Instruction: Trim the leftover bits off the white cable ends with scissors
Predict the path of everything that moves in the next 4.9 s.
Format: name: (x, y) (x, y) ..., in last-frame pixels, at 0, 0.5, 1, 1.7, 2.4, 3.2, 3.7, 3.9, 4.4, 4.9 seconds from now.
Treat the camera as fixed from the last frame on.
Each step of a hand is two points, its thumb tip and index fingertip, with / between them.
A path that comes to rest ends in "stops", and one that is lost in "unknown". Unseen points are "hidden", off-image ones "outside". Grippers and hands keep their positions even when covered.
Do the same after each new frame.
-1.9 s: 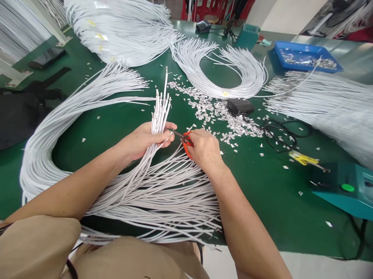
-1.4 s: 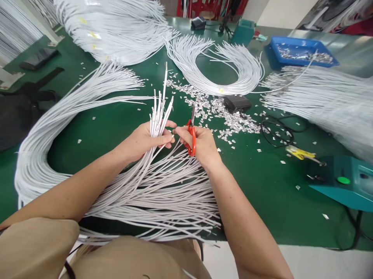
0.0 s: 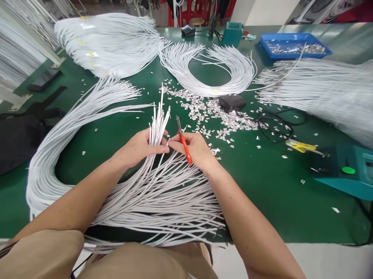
red-handled scissors: (183, 140) (179, 144) (176, 146) (187, 137) (190, 135) (180, 141) (179, 143) (175, 146) (174, 146) (183, 138)
left hand: (170, 149)/(167, 135) (167, 141)/(159, 134) (167, 141)/(159, 134) (170, 144)/(163, 139) (169, 147)/(165, 140) (166, 151)/(164, 138) (164, 145)/(157, 137) (164, 144)/(156, 137) (164, 142)/(156, 137) (167, 147)/(158, 140)
right hand: (168, 143)/(170, 146) (174, 145)/(182, 152) (172, 146)/(179, 153) (171, 138)/(170, 139) (181, 131)/(184, 137) (163, 144)/(167, 146) (171, 145)/(179, 149) (172, 148)/(179, 153) (170, 147)/(178, 154) (168, 138)/(167, 140)

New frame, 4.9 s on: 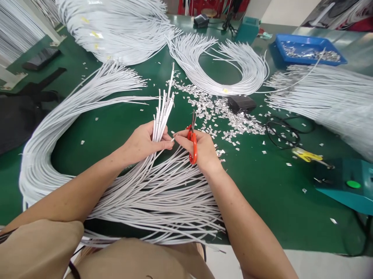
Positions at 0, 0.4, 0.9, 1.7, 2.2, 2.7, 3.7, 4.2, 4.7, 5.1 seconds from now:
red-handled scissors: (192, 137) (191, 137) (194, 137) (189, 145) (187, 156) (184, 141) (182, 148) (180, 134) (178, 131) (181, 133)
bunch of white cables: (156, 139) (157, 140) (157, 140) (163, 145) (150, 141) (145, 143) (145, 136) (146, 136) (140, 135) (145, 135)
left hand: (173, 146)/(164, 137) (175, 143)/(168, 139) (173, 145)/(167, 137) (174, 153)/(176, 141) (167, 152)/(164, 143) (165, 150)/(159, 146) (161, 141)/(159, 138) (160, 139)/(159, 135) (158, 138)/(151, 136) (158, 138)/(167, 122)
right hand: (176, 136)/(174, 138) (175, 138)/(174, 139) (181, 135)/(182, 140) (174, 139)/(179, 139) (165, 147)/(172, 151) (156, 138)/(162, 142) (176, 144)/(186, 155) (160, 130)/(164, 130) (158, 127)/(159, 133) (164, 128)/(168, 133)

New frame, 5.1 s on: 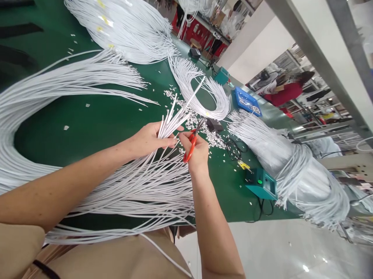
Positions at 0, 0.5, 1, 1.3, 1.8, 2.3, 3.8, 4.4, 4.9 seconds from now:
red-handled scissors: (193, 140) (191, 148) (196, 148) (183, 148) (188, 148) (203, 142) (193, 141) (185, 144) (181, 145)
left hand: (177, 141)/(179, 130) (177, 144)/(179, 133) (176, 144)/(179, 134) (176, 144)/(172, 141) (176, 143)/(172, 140) (172, 145)/(176, 133) (176, 138)/(171, 132) stops
right hand: (181, 134)/(180, 138) (180, 141)/(178, 137) (184, 139)/(182, 141) (179, 146)/(183, 154) (184, 144)/(189, 155) (187, 135)/(190, 139) (180, 134)/(179, 134) (178, 141)/(178, 143) (179, 145)/(185, 153)

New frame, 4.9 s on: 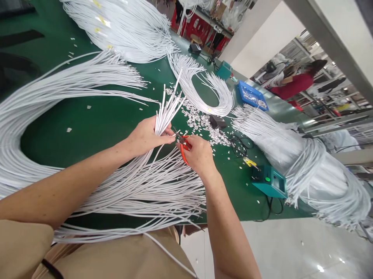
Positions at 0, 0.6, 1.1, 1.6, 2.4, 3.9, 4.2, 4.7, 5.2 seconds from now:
red-handled scissors: (182, 143) (182, 143) (193, 136) (194, 137) (187, 147) (216, 126) (202, 117) (197, 126) (185, 136)
left hand: (174, 139)/(170, 131) (175, 138)/(170, 133) (174, 137)/(169, 135) (175, 139)/(171, 133) (177, 136)/(177, 127) (179, 131)/(178, 132) (177, 126)/(176, 131) (178, 131)/(172, 131) (178, 131)/(176, 124)
right hand: (180, 144)/(187, 151) (180, 142)/(185, 150) (179, 133)/(177, 132) (181, 130)/(179, 135) (180, 142)/(184, 147) (206, 115)/(202, 119) (188, 111)/(190, 115) (179, 120)/(182, 127) (178, 135)/(183, 142)

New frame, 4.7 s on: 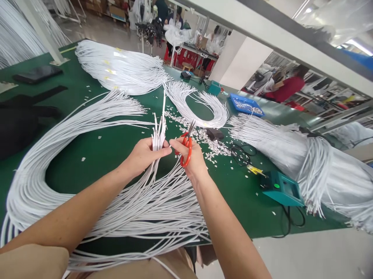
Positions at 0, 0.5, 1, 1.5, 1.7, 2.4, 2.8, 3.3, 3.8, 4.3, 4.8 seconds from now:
red-handled scissors: (187, 143) (180, 152) (180, 153) (183, 154) (190, 145) (188, 145) (192, 146) (198, 150) (190, 135) (187, 141) (178, 149)
left hand: (172, 149)/(168, 149) (172, 148)/(171, 143) (171, 148)/(169, 147) (170, 147)/(170, 146) (170, 148)/(169, 145) (171, 148)/(167, 140) (171, 147)/(168, 138) (170, 143)/(168, 141) (171, 148)/(168, 144) (170, 146)/(159, 146) (171, 145)/(167, 142)
right hand: (170, 140)/(175, 145) (174, 151)/(180, 157) (178, 150)/(183, 158) (177, 152)/(183, 158) (177, 143)/(175, 144) (174, 141)/(173, 143) (180, 140)/(179, 142) (182, 143)/(184, 151) (175, 132)/(175, 134) (171, 142)/(172, 147) (172, 150)/(180, 156)

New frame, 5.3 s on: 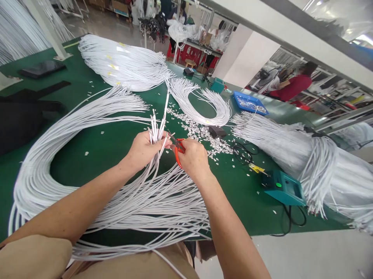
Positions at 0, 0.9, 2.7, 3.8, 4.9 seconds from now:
red-handled scissors: (178, 147) (191, 140) (210, 169) (225, 148) hidden
bunch of white cables: (155, 142) (156, 143) (157, 144) (182, 169) (182, 157)
left hand: (171, 141)/(170, 140) (171, 143)/(169, 140) (168, 144)/(164, 140) (196, 168)/(186, 165) (194, 158)/(193, 150)
right hand: (175, 146)/(181, 156) (174, 137)/(173, 137) (197, 163)/(203, 174) (218, 142)/(214, 148) unknown

